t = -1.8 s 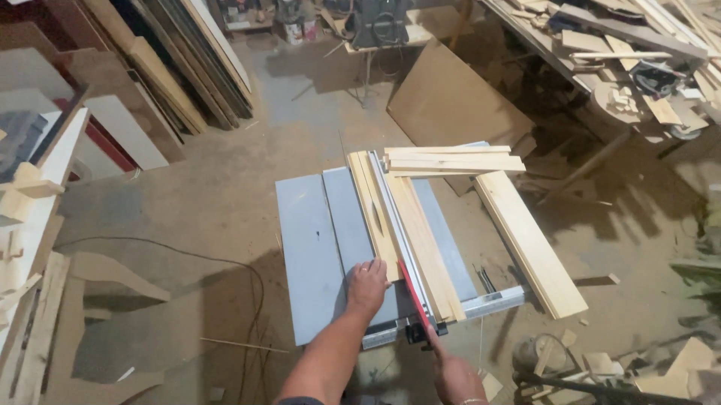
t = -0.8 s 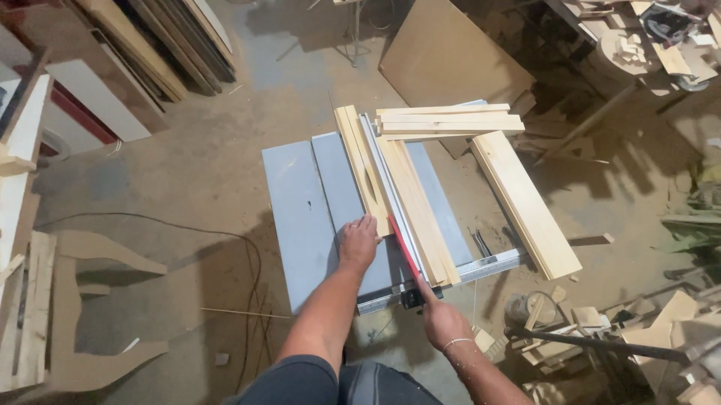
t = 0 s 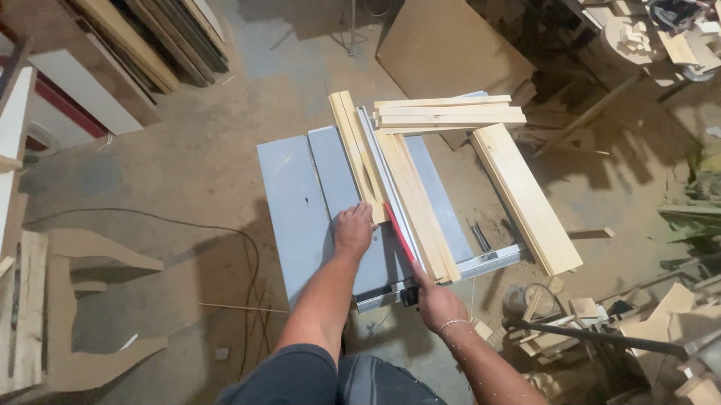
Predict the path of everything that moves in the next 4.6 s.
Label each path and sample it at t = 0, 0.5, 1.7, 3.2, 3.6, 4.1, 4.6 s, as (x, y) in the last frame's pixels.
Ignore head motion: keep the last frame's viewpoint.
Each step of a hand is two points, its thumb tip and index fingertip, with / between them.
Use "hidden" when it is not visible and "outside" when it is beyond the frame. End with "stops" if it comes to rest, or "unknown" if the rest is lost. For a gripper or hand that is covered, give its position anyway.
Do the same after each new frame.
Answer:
red plastic push stick: (403, 241) (400, 233) (388, 204) (369, 150) (425, 138) (427, 158) (453, 183)
narrow pine strip: (364, 156) (362, 151) (353, 130) (344, 93) (361, 90) (444, 224) (475, 232)
narrow pine strip: (353, 159) (351, 153) (342, 132) (320, 154) stops
stack of pine strips: (448, 114) (448, 114) (448, 114) (448, 114) (448, 114) (448, 114) (465, 115)
left hand: (375, 226)/(369, 207) (376, 221)/(368, 202) (369, 200)/(362, 183) (355, 117)/(349, 122) (367, 115)/(364, 115) (444, 216)/(441, 225) (467, 104)/(459, 101)
right hand: (428, 288)/(416, 259) (421, 282)/(411, 254) (405, 247)/(397, 219) (384, 183)/(380, 169) (417, 179)/(422, 176) (434, 194)/(435, 198) (459, 207)/(453, 211)

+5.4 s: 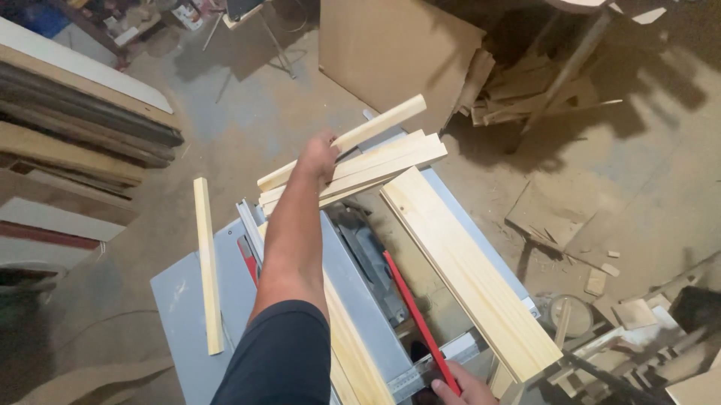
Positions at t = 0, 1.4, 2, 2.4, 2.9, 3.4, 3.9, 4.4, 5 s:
red plastic push stick: (421, 321) (585, 311) (590, 328) (602, 351) (615, 349) (547, 382) outside outside outside
narrow pine strip: (208, 266) (208, 266) (208, 266) (208, 266) (208, 266) (208, 266) (229, 328) outside outside
stack of pine strips: (355, 163) (361, 186) (366, 195) stops
wide pine board: (470, 273) (479, 279) (480, 284) (485, 288) (476, 276) stops
left hand: (338, 146)/(335, 140) (362, 211)/(360, 170) (370, 220)/(360, 191) (373, 223)/(352, 192) (365, 219)/(335, 181) (249, 348)/(261, 351) (251, 404)/outside outside outside
right hand: (435, 382)/(429, 367) (549, 370)/(548, 368) (555, 369)/(552, 380) (568, 377)/(566, 374) (569, 376)/(577, 360) outside outside outside outside

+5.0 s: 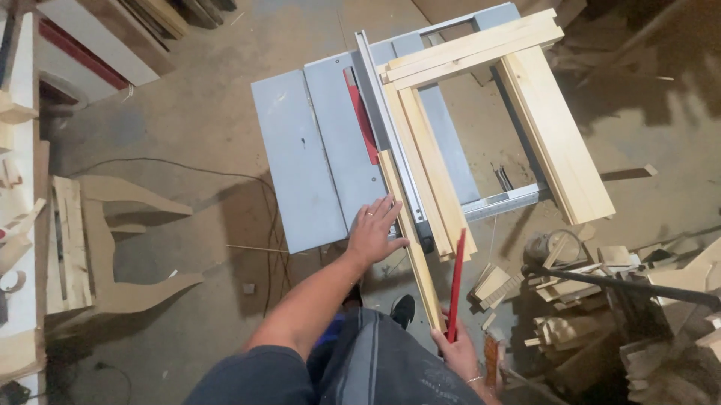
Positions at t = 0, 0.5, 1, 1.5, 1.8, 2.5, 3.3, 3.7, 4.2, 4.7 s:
red plastic push stick: (456, 286) (406, 305) (411, 293) (414, 277) (414, 270) (417, 243) (427, 249) (444, 242) (426, 255) (415, 239)
narrow pine strip: (411, 242) (410, 228) (409, 223) (404, 210) (400, 201) (394, 187) (394, 178) (390, 165) (381, 145) (375, 135)
left hand: (409, 241)/(400, 202) (409, 236)/(400, 197) (409, 237)/(399, 191) (406, 228)/(399, 195) (416, 265)/(407, 216) (426, 281)/(410, 216) (417, 268)/(409, 206) (412, 251)/(407, 203) (402, 231)/(398, 187) (399, 219)/(396, 182)
right hand: (431, 329)/(440, 310) (440, 331)/(439, 308) (436, 322)/(440, 297) (430, 308)/(449, 304) (429, 298)/(446, 300) (421, 277)/(438, 288) (426, 289)/(433, 294) (443, 296)/(451, 267) (453, 322)/(443, 283) (438, 302)/(428, 268)

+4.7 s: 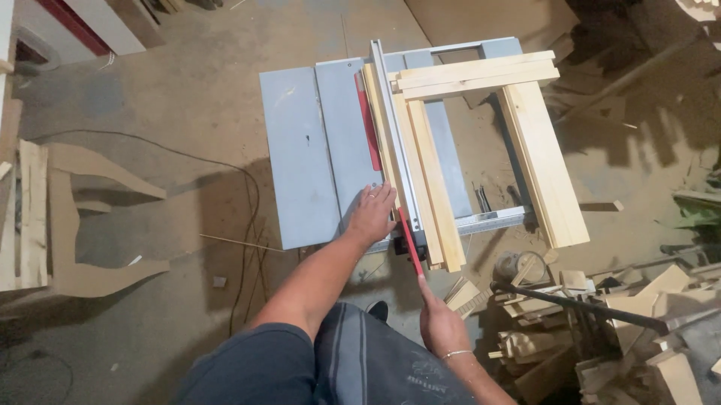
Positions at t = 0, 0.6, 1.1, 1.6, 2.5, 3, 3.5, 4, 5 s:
red plastic push stick: (411, 245) (407, 226) (399, 214) (396, 194) (392, 177) (385, 159) (374, 119) (369, 79) (457, 154)
narrow pine strip: (382, 141) (377, 131) (375, 124) (371, 104) (366, 90) (362, 74) (355, 47) (353, 25) (240, 38)
left hand: (396, 225)/(396, 188) (392, 215)/(392, 187) (375, 197)/(369, 192) (346, 83)/(336, 77) (360, 53)/(353, 70) (360, 51)/(351, 69) (363, 51)/(356, 63) (363, 42)/(353, 54) (246, 62)/(226, 69)
right hand: (428, 307)/(421, 274) (422, 284)/(413, 246) (412, 275)/(406, 236) (411, 252)/(404, 218) (399, 221)/(403, 200) (394, 202)/(393, 179) (379, 166)/(379, 143) (379, 125)/(375, 99) (441, 191)/(454, 182)

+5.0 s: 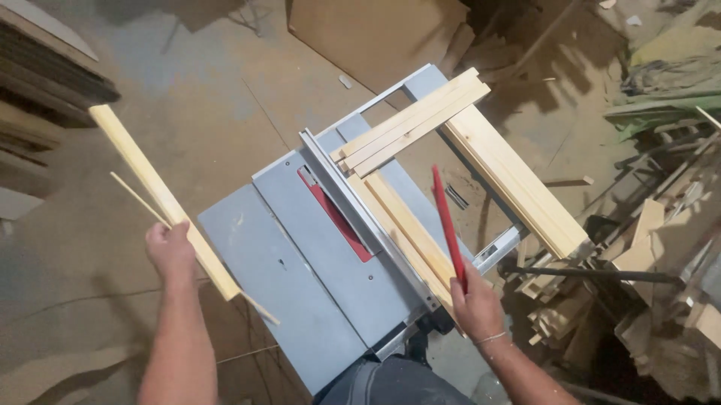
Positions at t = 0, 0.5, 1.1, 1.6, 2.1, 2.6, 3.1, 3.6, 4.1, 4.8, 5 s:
red plastic push stick: (448, 228) (501, 281) (466, 342) (523, 263) (558, 244) (484, 249) (488, 279) (398, 301) (324, 295) (309, 297) (309, 297)
narrow pine strip: (164, 202) (453, 327) (452, 365) (485, 276) (520, 250) (478, 245) (485, 298) (389, 333) (250, 365) (261, 350) (315, 363)
thin wood sliver: (194, 246) (207, 308) (228, 400) (258, 373) outside outside (266, 247) (260, 205) stops
left hand: (183, 222)/(166, 243) (414, 360)/(398, 363) (284, 337)/(280, 355) (368, 359)/(359, 366) (366, 340)/(354, 340) (367, 397)/outside (332, 309)/(309, 288) (397, 332)/(393, 315) (233, 372)/(277, 361) (272, 359)/(273, 327) (198, 366)/(233, 319)
right hand: (452, 277)/(457, 256) (531, 270)/(536, 249) (518, 380)/(496, 373) (542, 319)/(518, 300) (557, 303)/(544, 278) (511, 299)/(502, 279) (510, 342)/(496, 313) (424, 366)/(414, 352) (335, 336)/(328, 299) outside/(365, 395) (420, 383)/(420, 354)

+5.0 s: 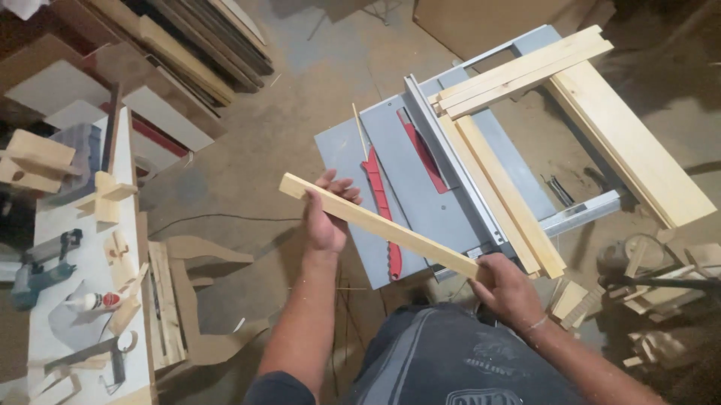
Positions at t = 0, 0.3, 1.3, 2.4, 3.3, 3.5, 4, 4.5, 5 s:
narrow pine strip: (508, 194) (508, 194) (508, 194) (491, 186) (488, 196) (491, 195) (523, 193) (510, 195) (537, 189)
narrow pine strip: (383, 227) (454, 235) (538, 183) (521, 178) (520, 184) (522, 182) (557, 174) (545, 176) (577, 168)
bundle of pine strips: (491, 198) (491, 198) (491, 198) (482, 186) (483, 194) (486, 192) (520, 196) (508, 194) (536, 193)
wide pine board: (631, 144) (631, 144) (631, 144) (631, 144) (631, 144) (631, 144) (631, 144) (631, 150) (684, 173)
left hand: (307, 186)/(333, 172) (403, 197)/(405, 194) (434, 366)/(419, 362) (574, 282)/(562, 253) (554, 257)/(544, 235) (555, 250)/(541, 232) (579, 235)/(588, 195) (543, 217)/(575, 191) (566, 201)/(592, 176)
right hand: (470, 284)/(476, 261) (524, 284)/(530, 277) (561, 205)/(547, 193) (643, 379)/(646, 389) (555, 252)/(536, 250) (562, 248)/(534, 246) (612, 225)/(584, 234) (697, 179)/(716, 178) outside

